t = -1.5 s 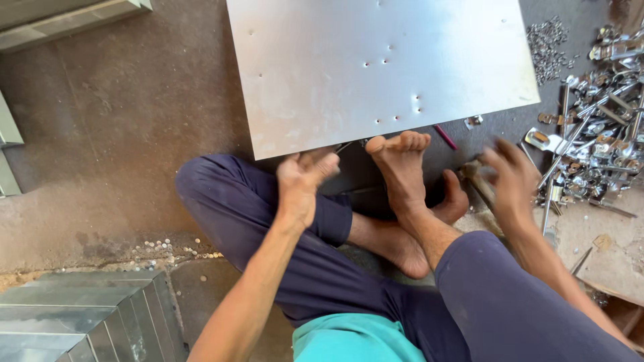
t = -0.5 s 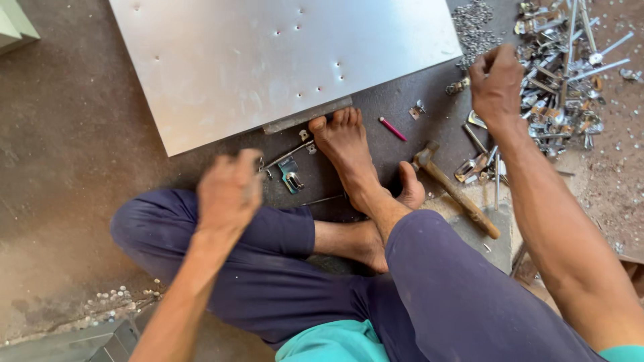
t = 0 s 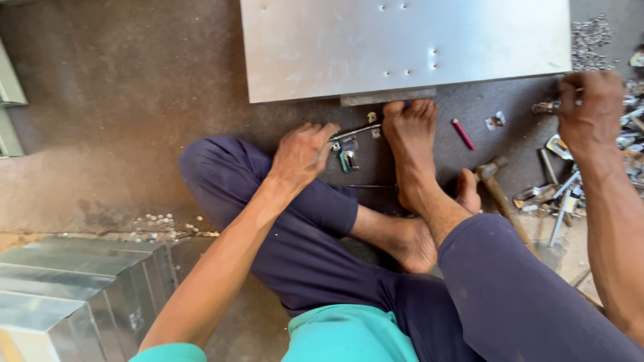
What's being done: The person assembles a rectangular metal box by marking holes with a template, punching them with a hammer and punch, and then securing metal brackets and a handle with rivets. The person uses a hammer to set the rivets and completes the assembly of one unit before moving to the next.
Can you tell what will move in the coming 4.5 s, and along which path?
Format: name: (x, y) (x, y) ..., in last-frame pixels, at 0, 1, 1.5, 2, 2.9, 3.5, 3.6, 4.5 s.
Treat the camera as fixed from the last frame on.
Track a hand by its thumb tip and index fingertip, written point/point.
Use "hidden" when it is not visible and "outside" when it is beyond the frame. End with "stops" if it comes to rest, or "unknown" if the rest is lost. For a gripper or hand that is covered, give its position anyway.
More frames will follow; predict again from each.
rectangular sheet-metal tray panel: (406, 35) (406, 35) (406, 35) (406, 35) (406, 35) outside outside outside
small metal bracket: (335, 146) (382, 112) (393, 118) (409, 136) (404, 69) (393, 81) hidden hidden
left hand: (325, 151)/(329, 130) (380, 134)/(383, 120) (393, 137)/(394, 120) (397, 148)/(400, 134) (383, 69)/(388, 67) (285, 104)/(282, 93) (298, 86)/(285, 54) (353, 34)/(358, 34)
right hand: (573, 97)/(570, 97) (436, 127)/(432, 118) (418, 123)/(420, 117) (414, 128)/(409, 120) (418, 60)/(420, 50) (395, 97)/(400, 70) (427, 51)/(437, 41) (415, 39)/(398, 48)

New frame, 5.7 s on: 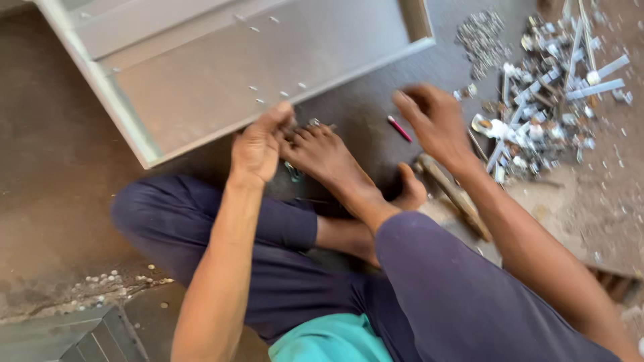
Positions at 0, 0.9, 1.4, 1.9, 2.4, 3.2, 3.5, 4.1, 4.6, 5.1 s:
rectangular sheet-metal tray panel: (247, 50) (264, 65) (266, 69) (265, 53) (297, 36) (324, 54) (320, 61) outside stops
wooden-handled hammer: (453, 196) (354, 109) (480, 142) (359, 117) (414, 34) (499, 156) (497, 154) (473, 200) (477, 185) (477, 185)
small metal bracket: (423, 131) (423, 131) (423, 131) (423, 131) (423, 131) (423, 131) (423, 131) (441, 137) (331, 46) (407, 108)
left hand: (286, 115)/(292, 108) (294, 108)/(274, 89) (293, 113)/(275, 98) (288, 107)/(272, 95) (314, 92)/(309, 89) (309, 97)/(292, 80) (305, 105)/(287, 89) (419, 141)/(423, 132) (353, 57)/(355, 49) (406, 111)/(405, 88)
right hand: (409, 112)/(413, 116) (377, 151)/(387, 163) (385, 156)/(383, 155) (384, 138)/(390, 148) (376, 80)/(400, 72) (410, 168)/(417, 168) (336, 165)/(329, 145) (480, 227)/(490, 228) (484, 106)/(491, 105) (518, 68)/(520, 62)

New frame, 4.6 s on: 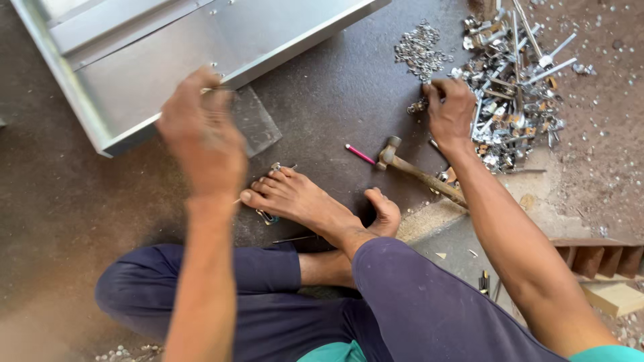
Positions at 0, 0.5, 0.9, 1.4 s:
small metal bracket: (209, 90) (316, 126) (321, 133) (292, 137)
left hand: (240, 92)/(239, 84) (319, 128)/(310, 105) (321, 143)/(321, 134) (295, 150)/(299, 144)
right hand: (428, 88)/(436, 84) (456, 38)/(458, 31) (410, 73)/(414, 70) (307, 146)/(306, 134)

